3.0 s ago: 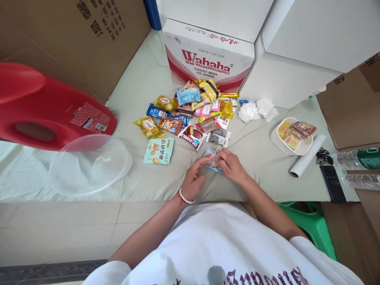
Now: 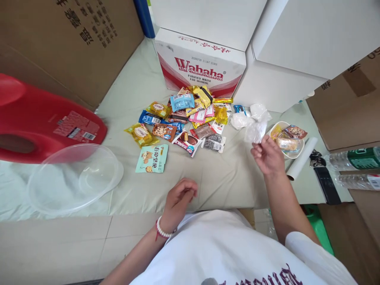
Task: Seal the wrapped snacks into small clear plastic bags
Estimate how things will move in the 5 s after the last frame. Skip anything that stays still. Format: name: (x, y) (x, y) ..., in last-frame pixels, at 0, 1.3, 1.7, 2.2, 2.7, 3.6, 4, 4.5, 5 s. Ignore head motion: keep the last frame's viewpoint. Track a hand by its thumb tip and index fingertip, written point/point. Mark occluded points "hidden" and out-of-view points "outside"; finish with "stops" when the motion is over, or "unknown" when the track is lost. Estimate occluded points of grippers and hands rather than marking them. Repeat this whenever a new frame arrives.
clear plastic bag: (256, 131) (239, 177) (243, 172) (235, 170) (235, 172) (237, 190) (231, 170) (226, 165) (213, 171)
left hand: (194, 188)/(197, 191) (227, 170)/(219, 171) (236, 175)/(230, 182) (232, 183)/(234, 185) (236, 183)/(234, 182) (240, 176)/(234, 178) (214, 173)/(208, 173) (199, 174)/(197, 173) (198, 176)/(197, 179)
right hand: (260, 139)/(261, 143) (253, 173)/(249, 177) (256, 177)/(251, 179) (253, 173)/(246, 178) (240, 173)/(238, 175) (241, 181)/(239, 180) (255, 166)/(253, 168) (256, 170)/(254, 166) (225, 160)/(224, 161)

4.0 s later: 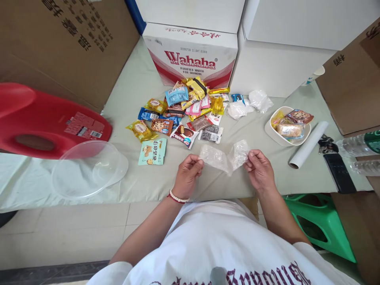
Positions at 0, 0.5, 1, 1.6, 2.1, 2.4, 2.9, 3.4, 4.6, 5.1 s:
clear plastic bag: (224, 158) (220, 155) (205, 160) (217, 156) (234, 153) (233, 154) (242, 157) (235, 148) (233, 156) (231, 151)
left hand: (205, 162)/(201, 163) (192, 163)/(192, 164) (192, 165)/(191, 168) (191, 142)/(201, 146) (217, 169)/(217, 170) (218, 166)/(215, 169) (223, 171)/(220, 175) (223, 166)/(223, 169) (218, 174)/(218, 164) (221, 165)/(218, 166)
right hand: (249, 154)/(249, 156) (251, 158)/(250, 155) (215, 148)/(216, 150) (230, 138)/(234, 142) (244, 125)/(250, 128) (248, 126)/(254, 128) (257, 124)/(259, 126) (229, 180)/(225, 173) (249, 168)/(249, 172) (221, 165)/(220, 171)

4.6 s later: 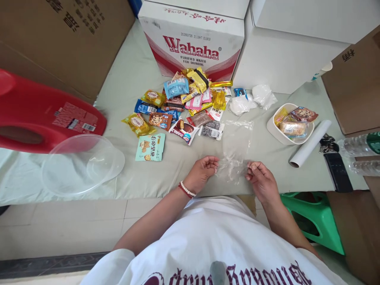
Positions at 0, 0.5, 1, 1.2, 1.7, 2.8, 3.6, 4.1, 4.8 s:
clear plastic bag: (235, 154) (233, 149) (219, 163) (218, 169) (207, 169) (234, 159) (227, 164) (225, 159) (220, 147)
white and maroon chocolate pie packet: (184, 131) (184, 131) (184, 131) (184, 131) (184, 131) (184, 131) (224, 159) (228, 158) (228, 158)
left hand: (219, 172)/(219, 162) (222, 163)/(219, 164) (193, 158)/(189, 164) (190, 171)/(186, 177) (192, 157)/(188, 151) (218, 174)/(220, 159) (205, 167)/(206, 152) (194, 182)/(196, 186) (208, 170)/(218, 165)
right hand: (251, 167)/(250, 171) (222, 163)/(221, 169) (248, 160)/(245, 164) (250, 169)/(248, 168) (217, 155)/(215, 158) (258, 143)/(257, 141) (228, 166)/(223, 151) (247, 189)/(242, 190) (245, 148)/(246, 153)

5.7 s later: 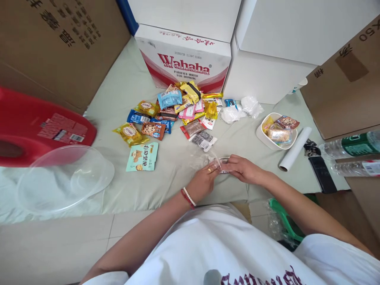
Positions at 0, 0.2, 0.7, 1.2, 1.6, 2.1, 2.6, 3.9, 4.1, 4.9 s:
clear plastic bag: (216, 164) (214, 166) (219, 166) (224, 163) (229, 162) (211, 161) (291, 116) (275, 123) stops
white and maroon chocolate pie packet: (221, 165) (216, 167) (214, 167) (219, 162) (221, 161) (211, 162) (290, 117) (275, 123) stops
clear plastic bag: (230, 115) (230, 115) (230, 115) (230, 115) (230, 115) (230, 115) (230, 115) (229, 118) (221, 146) (213, 162)
left hand: (212, 176)/(226, 170) (199, 175)/(209, 176) (206, 164)/(201, 153) (223, 169)/(229, 165) (221, 170)/(226, 162) (205, 166)/(205, 159) (194, 168)/(192, 165) (162, 193)/(165, 192) (196, 178)/(198, 172) (214, 164)/(214, 167)
right hand: (227, 172)/(217, 172) (224, 172)/(213, 173) (222, 173)/(211, 175) (231, 171)/(224, 172) (238, 160)/(236, 160) (210, 169)/(209, 157) (289, 122)/(295, 113) (236, 121)/(238, 121) (229, 145)/(232, 144) (214, 171)/(215, 166)

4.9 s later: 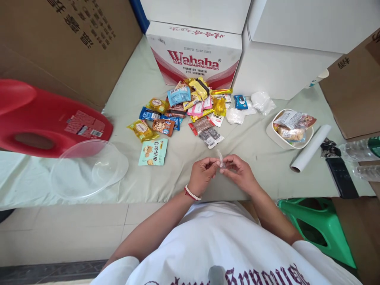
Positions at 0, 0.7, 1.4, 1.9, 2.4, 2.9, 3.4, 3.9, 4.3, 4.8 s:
clear plastic bag: (220, 159) (225, 161) (217, 160) (214, 170) (218, 164) (218, 168) (210, 169) (217, 167) (217, 172) (206, 169)
left hand: (222, 161)/(221, 165) (227, 166)/(222, 169) (214, 169)/(213, 176) (201, 168)/(199, 160) (207, 154)/(204, 159) (205, 168)/(206, 168) (188, 168)/(187, 164) (206, 161)/(206, 165) (210, 162)/(212, 176) (188, 151)/(200, 155)
right hand: (222, 168)/(222, 164) (229, 160)/(231, 164) (216, 167)/(220, 170) (225, 168)/(227, 173) (235, 173)/(236, 176) (252, 147)/(243, 155) (222, 171)/(223, 173) (229, 179)/(230, 183) (222, 164)/(223, 165) (232, 160)/(232, 164)

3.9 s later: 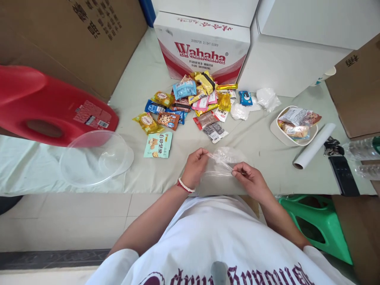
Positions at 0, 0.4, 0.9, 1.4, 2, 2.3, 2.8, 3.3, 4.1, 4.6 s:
clear plastic bag: (222, 161) (222, 165) (211, 163) (211, 164) (215, 167) (215, 167) (209, 165) stops
left hand: (210, 155)/(210, 159) (215, 156)/(216, 169) (194, 144)/(204, 149) (198, 145)/(207, 148) (199, 149)/(210, 152) (196, 150)/(208, 152) (193, 149)/(204, 149) stops
right hand: (233, 173)/(233, 176) (227, 157)/(227, 159) (236, 155)/(236, 159) (220, 150)/(220, 151) (234, 154)/(239, 159) (237, 154)/(240, 158) (224, 159)/(227, 169) (229, 162)/(230, 165) (222, 163)/(225, 168) (222, 164)/(227, 169)

